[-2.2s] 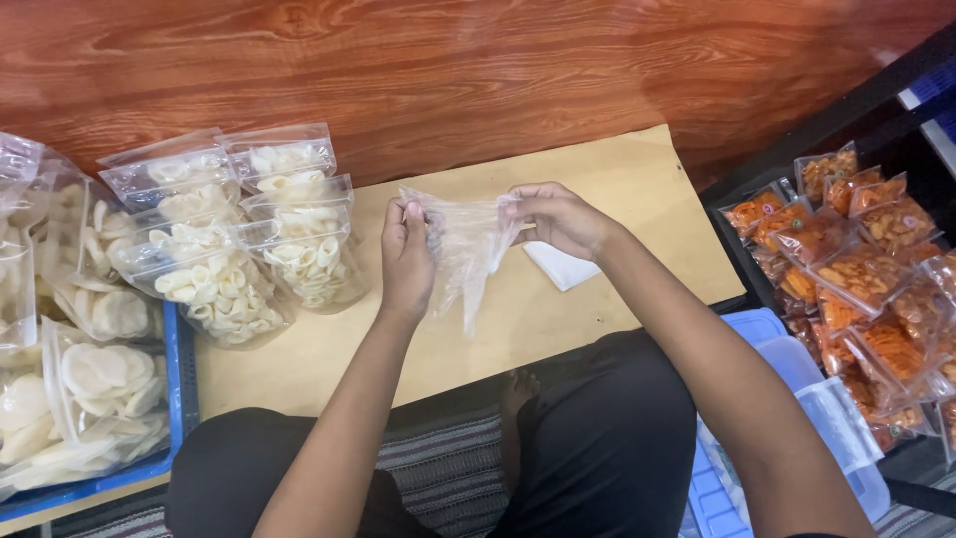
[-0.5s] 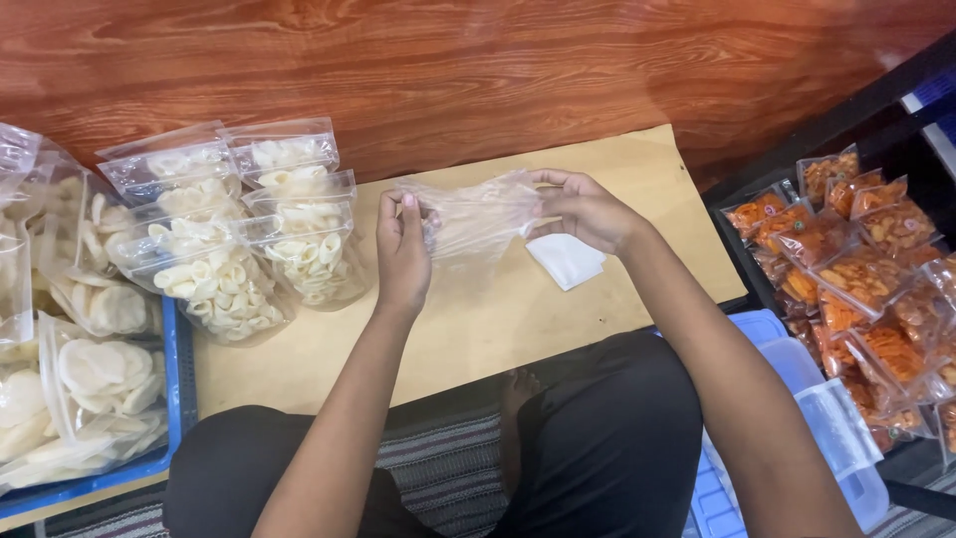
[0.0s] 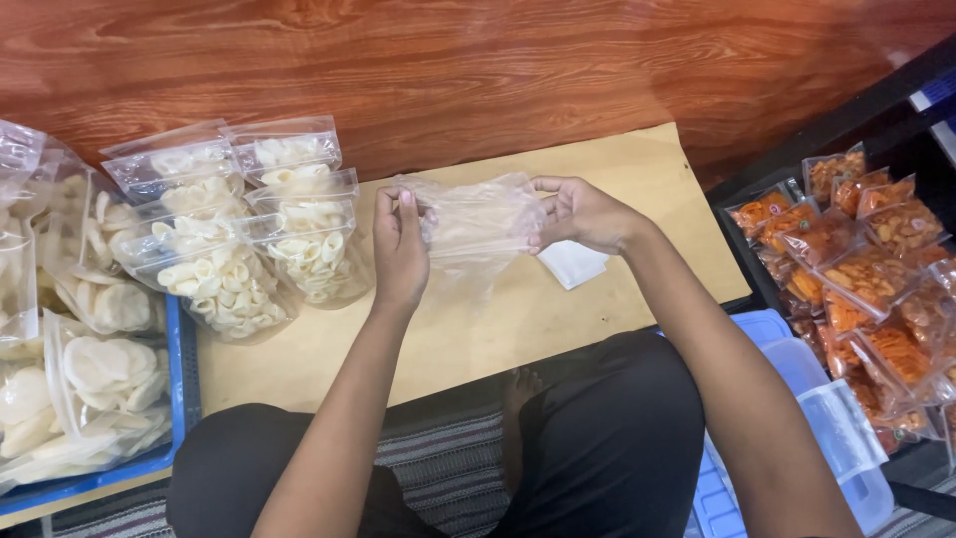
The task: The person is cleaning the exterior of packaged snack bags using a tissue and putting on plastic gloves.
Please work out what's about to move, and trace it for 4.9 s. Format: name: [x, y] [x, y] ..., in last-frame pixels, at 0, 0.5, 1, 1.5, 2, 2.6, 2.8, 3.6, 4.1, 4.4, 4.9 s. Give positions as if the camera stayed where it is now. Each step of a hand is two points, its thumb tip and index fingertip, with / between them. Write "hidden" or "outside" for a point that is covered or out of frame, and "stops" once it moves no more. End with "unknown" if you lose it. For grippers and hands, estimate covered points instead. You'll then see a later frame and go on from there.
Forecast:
clear plastic glove: [475, 224] [480, 217] [481, 213] [498, 235] [510, 237] [509, 227] [510, 225] [516, 223] [581, 228] [715, 255] [836, 400]
left hand: [401, 193]/[417, 199] [417, 197]/[432, 202] [412, 198]/[424, 203] [430, 196]/[438, 208] [463, 257]/[470, 221] [454, 246]/[453, 234] [444, 244]/[449, 225] [456, 256]/[459, 232] [486, 234]/[488, 241] [595, 232]/[595, 235] [747, 326]/[754, 322]
right hand: [536, 246]/[517, 199] [555, 158]/[510, 175] [557, 188]/[538, 180] [534, 205]/[530, 199] [537, 197]/[535, 193] [541, 189]/[539, 184] [543, 186]/[540, 181] [548, 175]/[547, 172] [579, 215]/[583, 190] [705, 251]/[706, 234] [822, 427]/[835, 417]

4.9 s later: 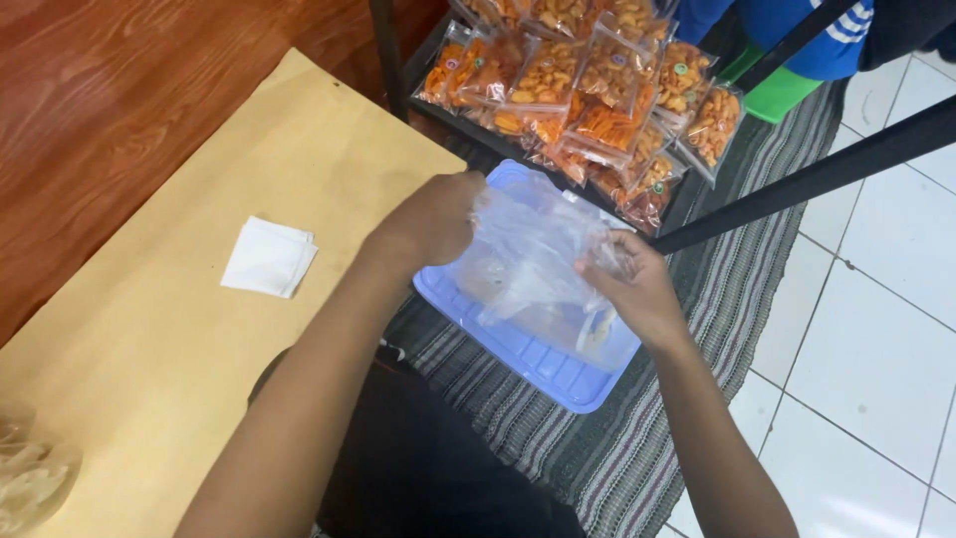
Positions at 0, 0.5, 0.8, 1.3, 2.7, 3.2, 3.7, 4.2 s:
clear plastic glove: [538, 254] [580, 256] [583, 262] [576, 273] [287, 361] stops
clear bag of ring-shaped snacks: [27, 475] [27, 475] [27, 475] [27, 475] outside outside [85, 354] [61, 369]
white tissue: [269, 257] [269, 257] [269, 257] [269, 257] [269, 257] [269, 257] [269, 257] [232, 263]
left hand: [463, 217]/[475, 205] [534, 241]/[538, 217] [570, 270]/[580, 212] [568, 273]/[572, 234] outside outside [86, 377]/[58, 340] [77, 382]/[71, 369]
right hand: [577, 264]/[590, 244] [617, 268]/[661, 240] [583, 299]/[588, 259] [585, 299]/[592, 262] outside outside [244, 226]/[224, 202] [249, 232]/[251, 224]

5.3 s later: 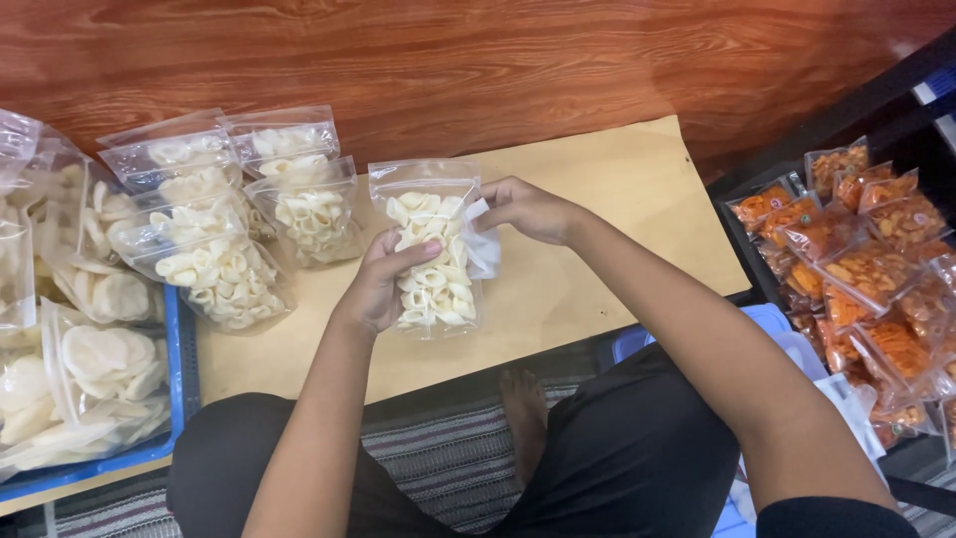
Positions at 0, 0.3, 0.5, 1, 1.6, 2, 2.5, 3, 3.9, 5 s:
clear bag of ring-shaped snacks: [430, 251] [425, 263] [439, 280] [432, 299] [432, 299] [432, 299] [432, 299] [432, 299] [432, 299] [422, 268]
white tissue: [481, 239] [507, 208] [524, 203] [479, 212] [462, 230] [460, 236] [454, 218] [469, 220] [459, 247] [542, 260]
left hand: [433, 248]/[419, 236] [443, 247]/[426, 247] [459, 264]/[420, 249] [467, 242]/[460, 226] [450, 241]/[448, 226] [447, 237]/[448, 230] [425, 233]/[424, 211] [421, 219]/[425, 202] [422, 221]/[435, 220] [447, 287]/[410, 240]
right hand: [474, 223]/[456, 211] [500, 194]/[503, 188] [515, 185]/[521, 182] [491, 196]/[491, 186] [465, 253]/[471, 211] [472, 223]/[472, 221] [486, 179]/[484, 182] [501, 162]/[500, 165] [473, 232]/[476, 240] [509, 218]/[510, 222]

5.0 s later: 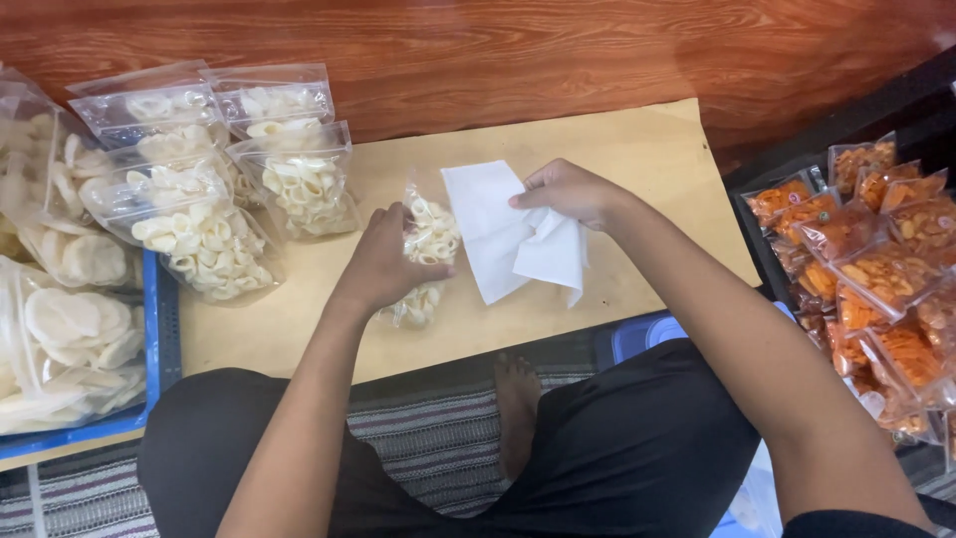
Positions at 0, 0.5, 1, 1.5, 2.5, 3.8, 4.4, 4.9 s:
clear bag of ring-shaped snacks: [424, 257] [433, 217] [421, 234] [424, 255] [410, 252] [410, 243] [410, 236] [413, 220]
white tissue: [550, 251] [560, 206] [440, 153] [434, 168] [428, 170] [410, 177] [415, 164] [430, 147]
white tissue: [485, 224] [458, 218] stops
left hand: [449, 277]/[412, 225] [424, 211]/[399, 176] [444, 226]/[434, 196] [464, 238]/[455, 189] [338, 184]/[427, 169] [331, 174]/[418, 178] [371, 173]/[420, 184] [388, 180]/[415, 187]
right hand: [517, 205]/[518, 210] [542, 156]/[535, 152] [421, 245]/[405, 174] [410, 264]/[395, 176] [420, 304]/[385, 212] [448, 294]/[394, 235] [441, 274]/[400, 203] [431, 261]/[408, 178]

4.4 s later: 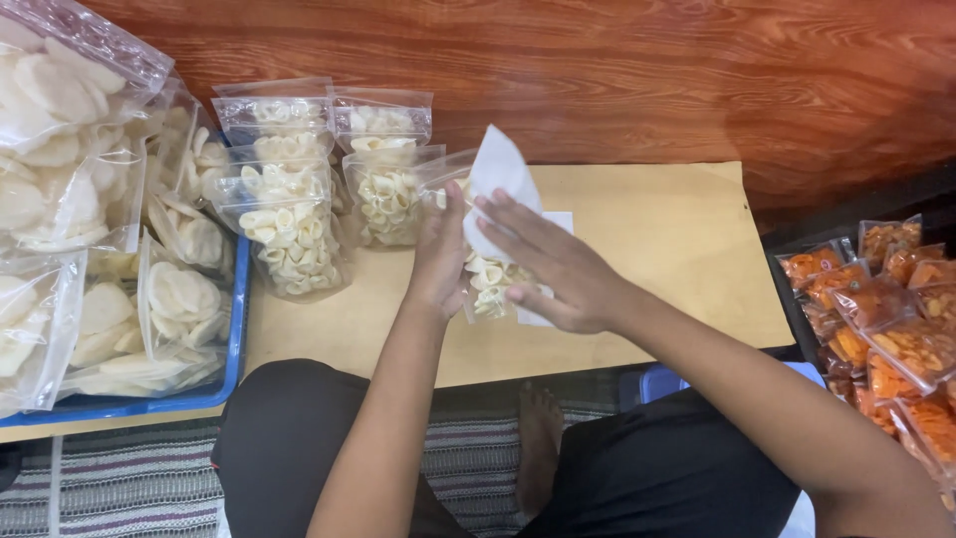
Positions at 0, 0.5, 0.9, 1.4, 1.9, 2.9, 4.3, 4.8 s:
clear bag of ring-shaped snacks: [481, 251] [484, 237] [499, 257] [507, 276] [503, 261] [497, 246] [478, 240] [475, 236]
white tissue: [500, 187] [516, 174] [535, 167] [515, 201] [521, 185] [541, 222] [495, 227] [496, 228]
left hand: [445, 191]/[483, 206] [458, 200]/[477, 209] [480, 205]/[483, 212] [523, 230]/[524, 229] [537, 236]/[505, 247] [530, 247]/[482, 159] [447, 219]/[452, 207] [444, 203]/[448, 181]
right hand: [510, 288]/[479, 220] [503, 275]/[489, 199] [502, 253]/[501, 178] [514, 252]/[503, 184] [521, 251]/[513, 187] [585, 199]/[516, 181] [490, 309]/[450, 250] [499, 308]/[458, 250]

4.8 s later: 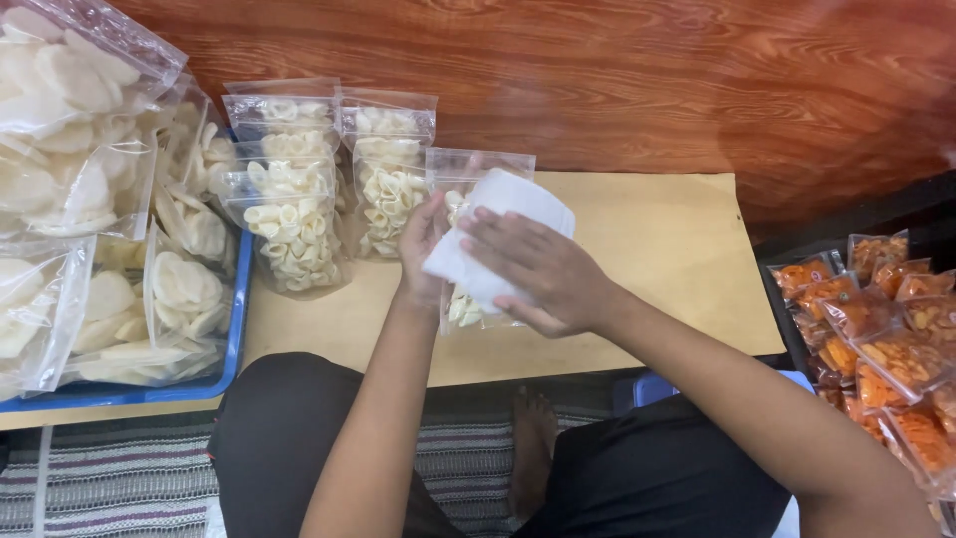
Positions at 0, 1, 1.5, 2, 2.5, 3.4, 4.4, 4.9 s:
clear bag of ring-shaped snacks: [475, 242] [461, 243] [476, 258] [476, 262] [479, 258] [496, 273] [472, 228] [475, 233]
white tissue: [497, 232] [495, 209] [504, 225] [503, 225] [510, 240] [544, 232] [479, 263] [494, 285]
left hand: [445, 210]/[449, 188] [408, 197]/[443, 182] [447, 208]/[471, 207] [423, 188]/[476, 176] [427, 197]/[479, 198] [498, 227]/[513, 220] [447, 195]/[460, 189] [453, 184]/[466, 186]
right hand: [500, 310]/[460, 253] [497, 269]/[470, 225] [488, 251]/[478, 188] [487, 250]/[464, 203] [510, 224]/[492, 203] [536, 215]/[524, 196] [490, 303]/[469, 298] [497, 319]/[478, 317]

